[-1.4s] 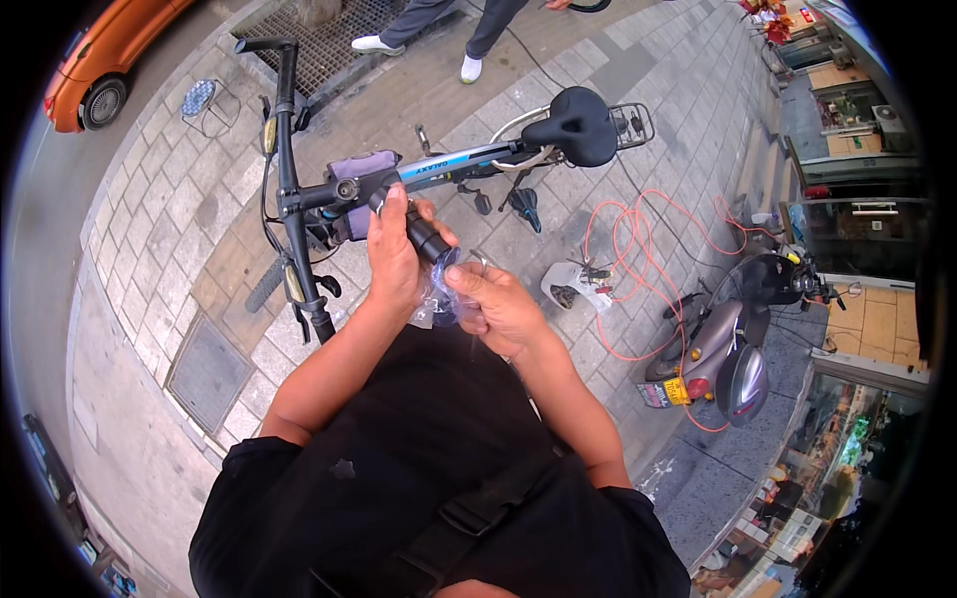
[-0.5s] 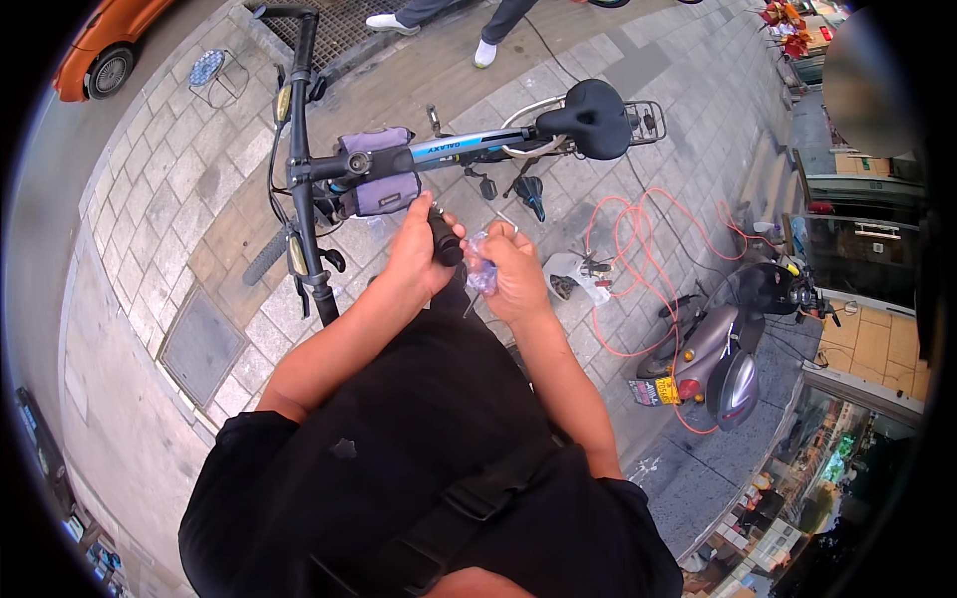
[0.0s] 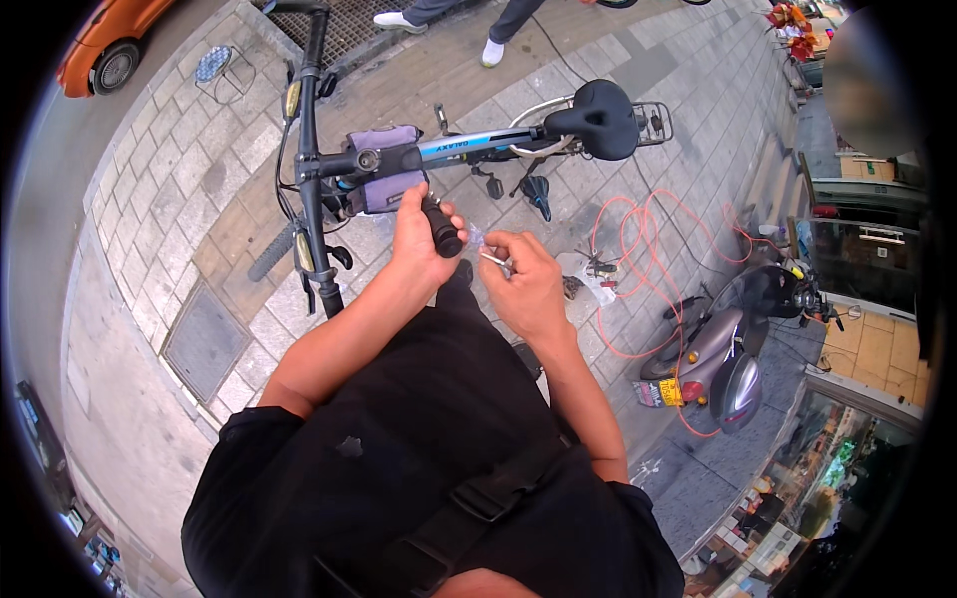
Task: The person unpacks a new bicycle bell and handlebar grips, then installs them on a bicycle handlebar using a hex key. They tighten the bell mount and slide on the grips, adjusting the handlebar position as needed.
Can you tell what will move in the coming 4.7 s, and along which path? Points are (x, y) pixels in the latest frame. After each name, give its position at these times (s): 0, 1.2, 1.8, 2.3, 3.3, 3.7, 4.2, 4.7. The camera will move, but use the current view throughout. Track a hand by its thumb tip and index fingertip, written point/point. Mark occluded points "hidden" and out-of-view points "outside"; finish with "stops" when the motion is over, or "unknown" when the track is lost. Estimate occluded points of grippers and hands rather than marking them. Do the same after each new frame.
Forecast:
black cylindrical stem riser: (441, 227) (385, 221) (403, 201) (425, 195) (632, 119) (643, 108) (639, 112) (647, 117)
silver hex key: (495, 259) (416, 247) (438, 234) (463, 216) hidden hidden hidden hidden
left hand: (421, 183)/(434, 197) (350, 168)/(379, 193) (370, 154)/(406, 177) (399, 145)/(427, 149) (626, 115)/(620, 121) (526, 152)/(529, 159) (456, 177)/(462, 176) (369, 216)/(352, 195)
right hand: (493, 255)/(498, 232) (406, 258)/(416, 267) (416, 239)/(431, 235) (439, 206)/(433, 217) (635, 121)/(630, 127) (645, 115)/(660, 124) (640, 120)/(659, 124) (635, 138)/(635, 144)

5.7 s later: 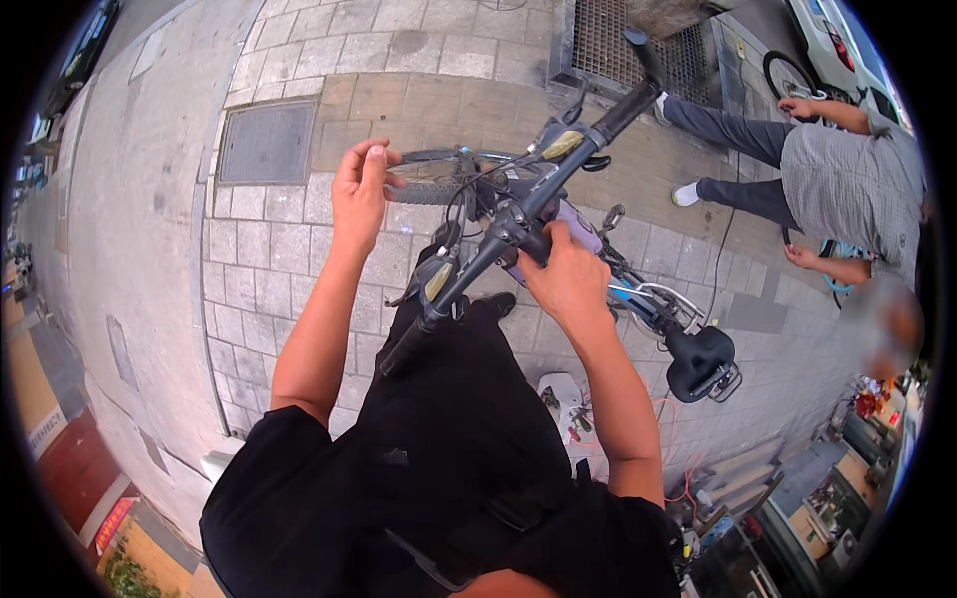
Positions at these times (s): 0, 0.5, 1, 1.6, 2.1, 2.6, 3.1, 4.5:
black cylindrical stem riser: (715, 380) (715, 380) (715, 380) (715, 380) (715, 380) (715, 380) (715, 380) (689, 356)
silver hex key: hidden hidden hidden (623, 233) (573, 157) (485, 192) hidden hidden
black handlebar with stem and levers: (513, 224) (512, 232) (541, 221) (505, 203) (407, 150) (338, 191) (353, 181) (366, 235)
left hand: (395, 155)/(397, 150) (436, 174)/(441, 188) (448, 166)/(447, 179) (438, 173)/(440, 184) (391, 154)/(409, 166) (351, 215)/(354, 201) (365, 211)/(368, 196) (395, 266)/(392, 244)
right hand: (528, 256)/(553, 234) (517, 257)/(525, 222) (527, 256)/(553, 237) (534, 244)/(551, 219) (454, 181)/(473, 161) (367, 203)/(385, 190) (662, 384)/(662, 388) (685, 365)/(692, 351)

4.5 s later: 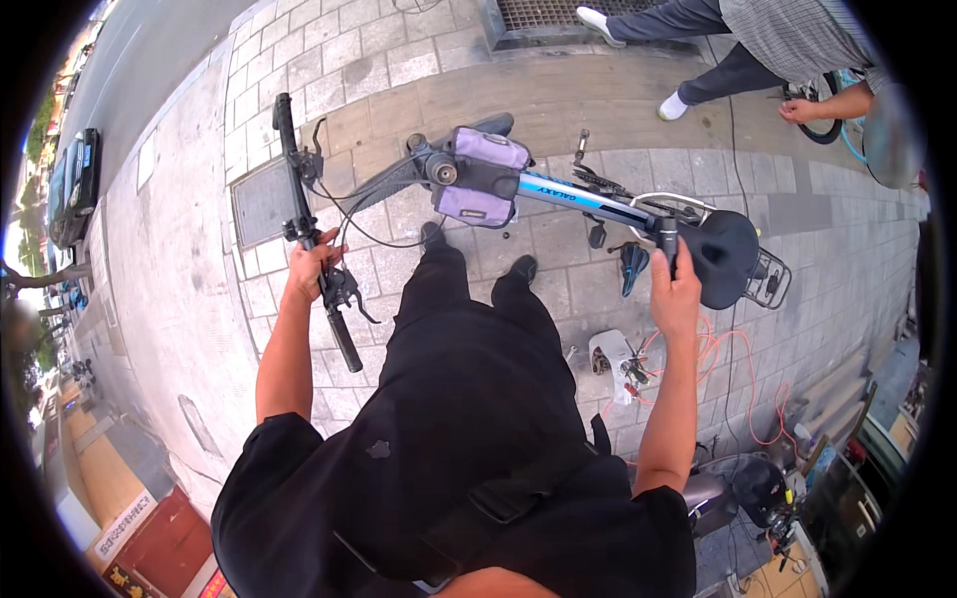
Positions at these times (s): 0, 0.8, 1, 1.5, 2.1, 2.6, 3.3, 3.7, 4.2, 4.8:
black cylindrical stem riser: (667, 244) (420, 189) (410, 184) (414, 185) (434, 191) (444, 197) (456, 201) (448, 199) (440, 193) (435, 186)
silver hex key: hidden (399, 165) (376, 143) hidden hidden hidden hidden hidden (401, 154) hidden
black handlebar with stem and levers: (305, 230) (335, 208) (337, 211) (339, 207) (347, 206) stops
headset spacer ring: hidden hidden hidden hidden hidden hidden (381, 177) (345, 162) (353, 219) (355, 232)
left hand: (334, 248)/(332, 231) (330, 218)/(331, 211) (328, 217)/(331, 209) (329, 213)/(332, 208) (332, 215)/(331, 226) (326, 200)/(320, 182) (379, 195)/(378, 165) (349, 178)/(342, 151) (347, 231)/(362, 211) (346, 243)/(364, 224)
right hand: (660, 253)/(673, 238) (373, 200)/(394, 176) (361, 195)/(384, 172) (357, 191)/(384, 178) (368, 196)/(404, 180) (375, 205)/(411, 187) (381, 205)/(417, 188) (373, 204)/(409, 188) (371, 203)/(396, 182) (365, 192)/(397, 190)

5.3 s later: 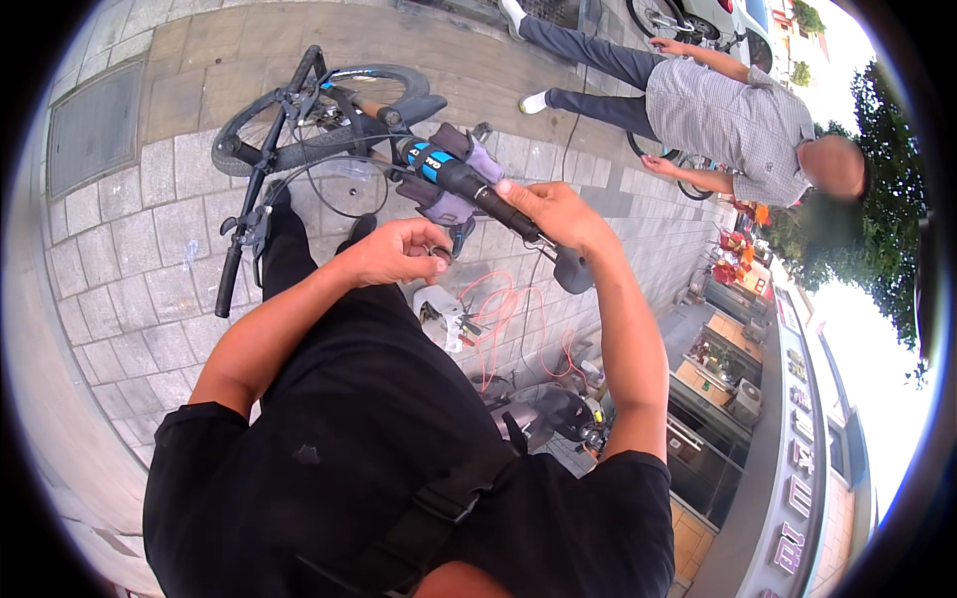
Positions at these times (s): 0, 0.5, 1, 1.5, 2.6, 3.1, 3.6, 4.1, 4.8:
black cylindrical stem riser: (508, 215) (504, 196) (504, 196) (504, 196) (504, 196) (528, 176) (548, 187) (552, 188) (523, 189)
silver hex key: hidden hidden (604, 309) (548, 338) (565, 233) (539, 249) hidden hidden hidden
headset spacer ring: (440, 256) (449, 262) (479, 291) (518, 320) hidden hidden hidden hidden hidden
black top cap with long bolt: (535, 239) (545, 235) (588, 287) (527, 317) (579, 184) (592, 196) (604, 208) (600, 203) (516, 173)
left hand: (442, 265)/(446, 250) (450, 264)/(452, 257) (477, 296)/(486, 283) (527, 292)/(522, 310) (582, 199)/(570, 186) (577, 221)/(573, 195) (591, 223)/(579, 195) (594, 217)/(579, 189) (528, 194)/(497, 171)
right hand: (501, 188)/(519, 225) (536, 242)/(551, 216) (580, 299)/(582, 292) (542, 339)/(541, 324) (570, 226)/(564, 213) (546, 250)/(534, 244) (515, 260)/(504, 257) (479, 256)/(471, 256) (541, 272)/(527, 273)

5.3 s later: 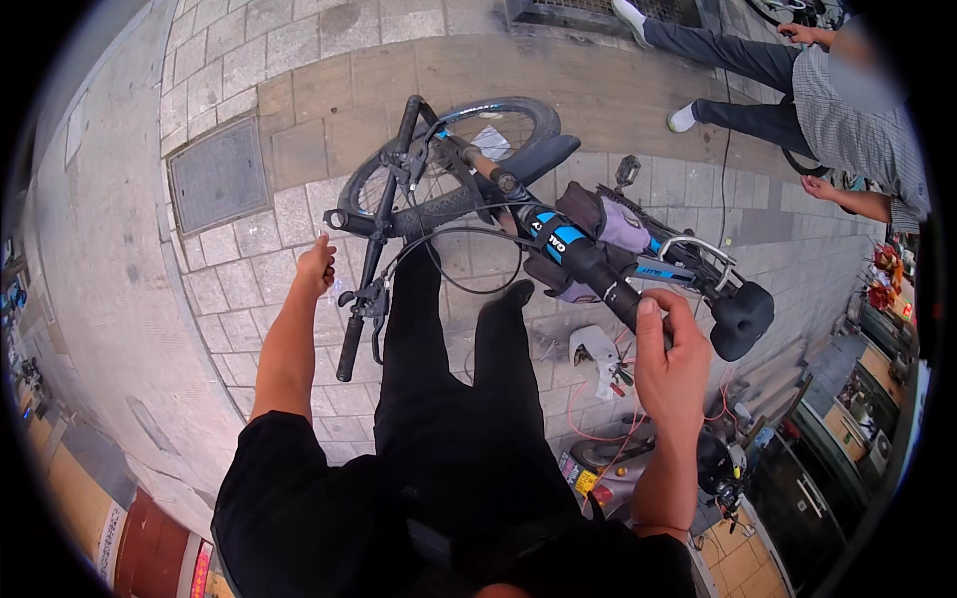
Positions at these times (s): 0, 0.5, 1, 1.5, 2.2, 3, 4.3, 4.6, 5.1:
black cylindrical stem riser: (625, 303) (617, 295) (620, 289) (657, 252) (669, 235) (663, 247) (675, 253) stops
black handlebar with stem and levers: (380, 227) (359, 177) (369, 139) (399, 97) (452, 93) stops
left hand: (322, 232)/(337, 248) (321, 158)/(324, 183) (336, 116)/(322, 143) (331, 97)/(323, 121) (355, 100)/(347, 120) (357, 104)/(350, 124) (375, 105)/(369, 126) (380, 105)/(374, 127) (389, 109)/(382, 128)
right hand: (648, 305)/(652, 297) (632, 276)/(624, 275) (642, 251)/(633, 275) (695, 197)/(677, 224) (704, 191)/(686, 217) (700, 210)/(683, 235) (711, 214)/(694, 238) stops

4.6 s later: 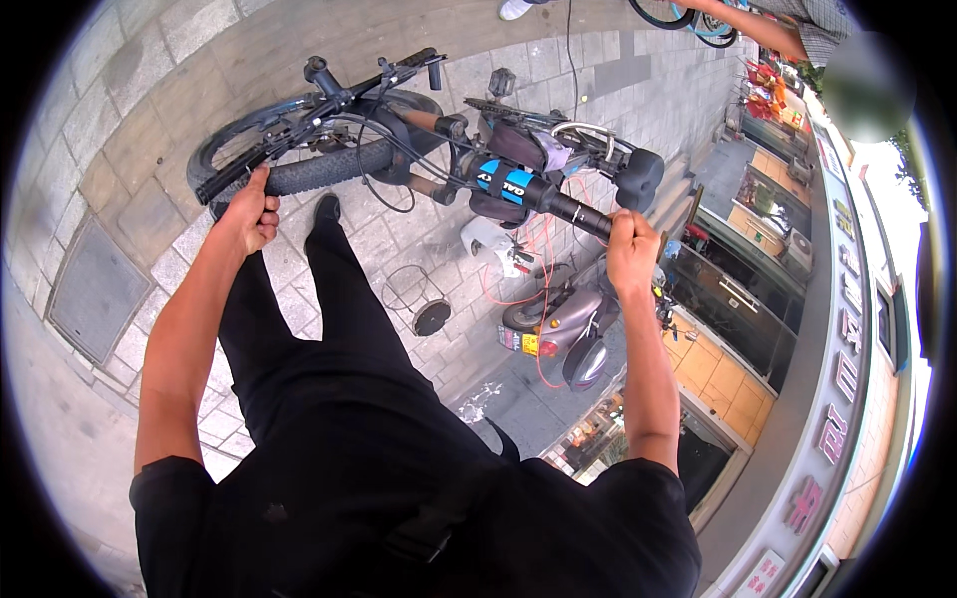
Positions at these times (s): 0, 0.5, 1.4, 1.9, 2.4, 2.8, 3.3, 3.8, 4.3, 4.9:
black cylindrical stem riser: (591, 221) (590, 221) (588, 230) (579, 252) (576, 247) (578, 247) (610, 267) (604, 332) (549, 345) (568, 312)
headset spacer ring: hidden hidden hidden hidden hidden hidden hidden (446, 258) (580, 292) (589, 277)
black top cap with long bolt: hidden hidden hidden hidden hidden hidden hidden (445, 248) (598, 274) (578, 205)
left hand: (266, 162)/(271, 189) (276, 162)/(280, 186) (234, 178)/(240, 204) (210, 207)/(221, 220) (219, 200)/(226, 224) (209, 219)/(223, 232) (145, 265)/(161, 281) (443, 163)/(491, 210) (608, 226)/(639, 260) (585, 201)/(594, 223)
right hand: (625, 213)/(611, 225) (621, 213)/(609, 224) (625, 219)/(615, 234) (611, 244)/(601, 253) (605, 238)/(597, 241) (605, 244)/(598, 240) (641, 266)/(628, 266) (641, 300)/(621, 310) (582, 302)/(570, 290) (600, 282)/(580, 280)

